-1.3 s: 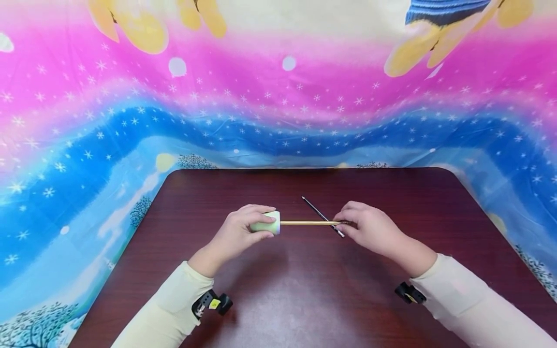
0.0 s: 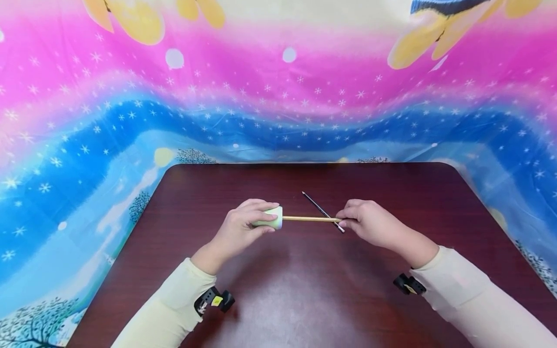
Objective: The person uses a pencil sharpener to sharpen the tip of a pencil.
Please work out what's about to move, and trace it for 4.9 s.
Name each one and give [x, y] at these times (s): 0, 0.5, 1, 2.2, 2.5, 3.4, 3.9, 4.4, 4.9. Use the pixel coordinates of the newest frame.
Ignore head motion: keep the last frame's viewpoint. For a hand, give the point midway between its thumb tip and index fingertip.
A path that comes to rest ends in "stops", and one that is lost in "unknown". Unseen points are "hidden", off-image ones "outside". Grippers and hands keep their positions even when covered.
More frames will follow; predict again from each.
light green pencil sharpener: [268, 217] [268, 218] [268, 216] [265, 217] [266, 218] [261, 211] stops
yellow pencil: [313, 219] [313, 219] [313, 216] [310, 217] [311, 219] [317, 202] [321, 193] [330, 188] [333, 191]

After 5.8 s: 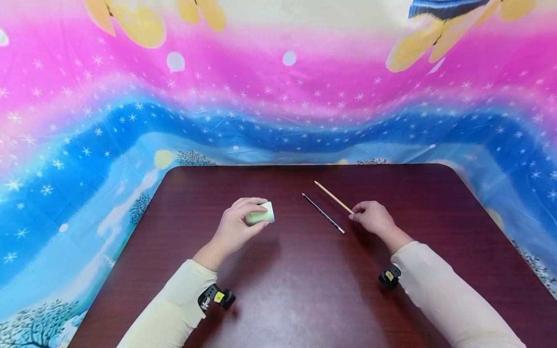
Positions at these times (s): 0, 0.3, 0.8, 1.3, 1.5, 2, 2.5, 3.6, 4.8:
light green pencil sharpener: [260, 214] [261, 213] [263, 214] [264, 213] [264, 214] [265, 215] [270, 212] [280, 213] [285, 212]
left hand: [270, 218] [271, 218] [273, 217] [274, 216] [274, 214] [276, 213] [276, 212] [284, 214] [289, 210]

